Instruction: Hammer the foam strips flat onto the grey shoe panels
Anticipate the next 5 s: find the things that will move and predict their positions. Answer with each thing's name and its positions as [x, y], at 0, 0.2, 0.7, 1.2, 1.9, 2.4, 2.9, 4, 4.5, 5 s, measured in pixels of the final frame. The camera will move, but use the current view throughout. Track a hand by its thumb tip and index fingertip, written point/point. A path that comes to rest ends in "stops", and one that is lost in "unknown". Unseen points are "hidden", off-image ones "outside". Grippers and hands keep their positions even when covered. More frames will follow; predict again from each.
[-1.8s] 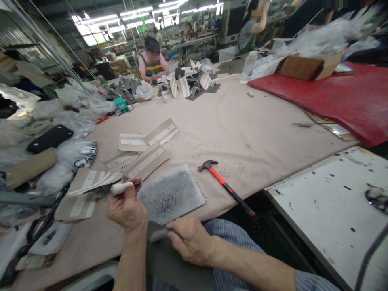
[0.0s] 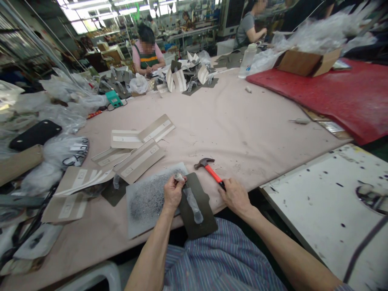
red-handled claw hammer: [217, 178] [216, 180] [207, 183] [211, 181] [216, 176] [216, 176] [216, 176] [212, 170] [258, 131] [219, 178]
metal punch tool: [179, 178] [180, 177] [183, 180] [184, 180] [182, 181] [161, 170] [180, 178] [184, 181] stops
left hand: [184, 179]/[183, 177] [185, 180]/[185, 179] [186, 183]/[188, 182] [186, 184]/[188, 179] [186, 182]/[185, 179] [168, 170]/[166, 168] [186, 180]/[185, 178] [187, 185]/[189, 182] stops
right hand: [221, 188]/[223, 185] [219, 190]/[218, 187] [211, 184]/[216, 188] [214, 189]/[218, 192] [196, 215]/[191, 213] [191, 196]/[193, 190] [190, 202]/[188, 194] [212, 175]/[213, 183] [230, 163]/[231, 169] [221, 182]/[224, 185]

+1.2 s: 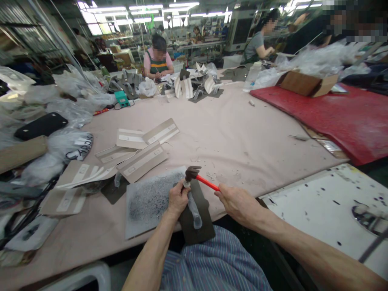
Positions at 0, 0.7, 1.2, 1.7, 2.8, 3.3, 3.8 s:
red-handled claw hammer: [213, 187] [218, 183] [218, 183] [218, 183] [215, 176] [264, 143] [220, 185]
metal punch tool: [186, 184] [184, 184] [166, 172] [183, 182] [186, 185] stops
left hand: [188, 188]/[190, 183] [188, 186]/[187, 183] [173, 172]/[171, 171] [188, 184]/[187, 182] [189, 189]/[191, 187] stops
right hand: [216, 194]/[220, 198] [196, 220]/[191, 218] [193, 200]/[195, 194] [191, 206]/[189, 199] [215, 181]/[215, 189] [237, 171]/[237, 176] [222, 189]/[225, 192]

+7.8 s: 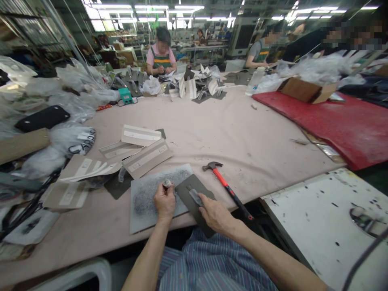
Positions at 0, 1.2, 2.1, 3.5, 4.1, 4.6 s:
red-handled claw hammer: [223, 182] [222, 182] [253, 159] [222, 187] stops
metal punch tool: [167, 185] [184, 182] [188, 185] [177, 177] [186, 183] [187, 183]
grey panel with wrapped handle: [198, 204] [199, 210] [199, 210] [203, 219] [201, 214] [201, 214]
left hand: [172, 185]/[170, 184] [189, 184]/[188, 182] [191, 188]/[192, 185] [183, 178]/[180, 176] [192, 186]/[190, 183] [192, 185]/[189, 182]
right hand: [201, 208]/[199, 195] [227, 191]/[226, 188] [236, 174]/[234, 180] [194, 200]/[198, 195] [212, 197]/[213, 191] [224, 195]/[226, 194]

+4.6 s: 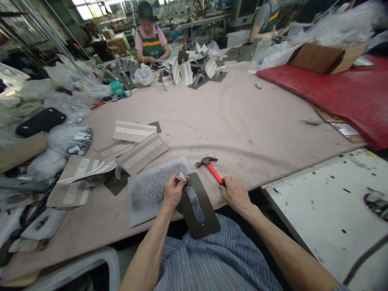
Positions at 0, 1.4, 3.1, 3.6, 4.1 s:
red-handled claw hammer: [218, 177] [218, 176] [201, 180] hidden hidden
metal punch tool: [181, 177] [187, 181] [155, 185] [160, 186] [163, 182]
grey panel with wrapped handle: [197, 205] [197, 205] [154, 163] outside hidden
grey panel with wrapped handle: [142, 154] [142, 154] [142, 154] [150, 157] hidden
left hand: [186, 179]/[184, 176] [188, 184]/[191, 181] [161, 186]/[160, 182] [165, 188]/[165, 185] [167, 185]/[165, 180]
right hand: [221, 186]/[224, 184] [223, 179]/[225, 184] [158, 174]/[161, 174] [141, 155]/[136, 145] unknown

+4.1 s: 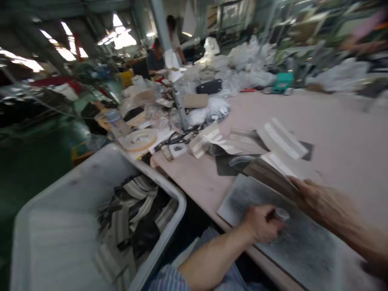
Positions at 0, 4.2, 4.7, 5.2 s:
metal punch tool: [280, 215] hidden hidden [266, 207]

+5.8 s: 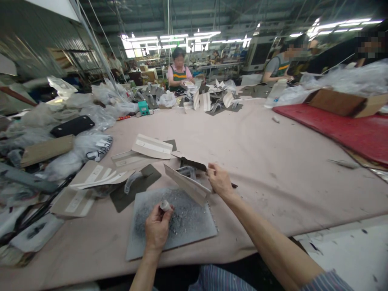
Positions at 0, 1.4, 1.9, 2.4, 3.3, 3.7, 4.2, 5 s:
red-handled claw hammer: [236, 205] [236, 205] [236, 205] [236, 205] [236, 205] [239, 209] [236, 201] [230, 213]
metal punch tool: [164, 207] hidden hidden [157, 201] [188, 202] [190, 203] [193, 205] [194, 205]
grey panel with wrapped handle: [188, 185] outside [184, 254] [194, 250] [203, 247] stops
grey panel with wrapped handle: [200, 167] [190, 163] stops
left hand: [171, 210]/[168, 205] [177, 216]/[180, 214] [177, 217]/[181, 214] [163, 202]/[163, 200] [194, 206]/[191, 202] [195, 207]/[194, 204] [196, 211]/[198, 208] [195, 212]/[198, 210]
right hand: [209, 171]/[207, 169] [168, 288]/[173, 257] [211, 281]/[203, 250] unknown

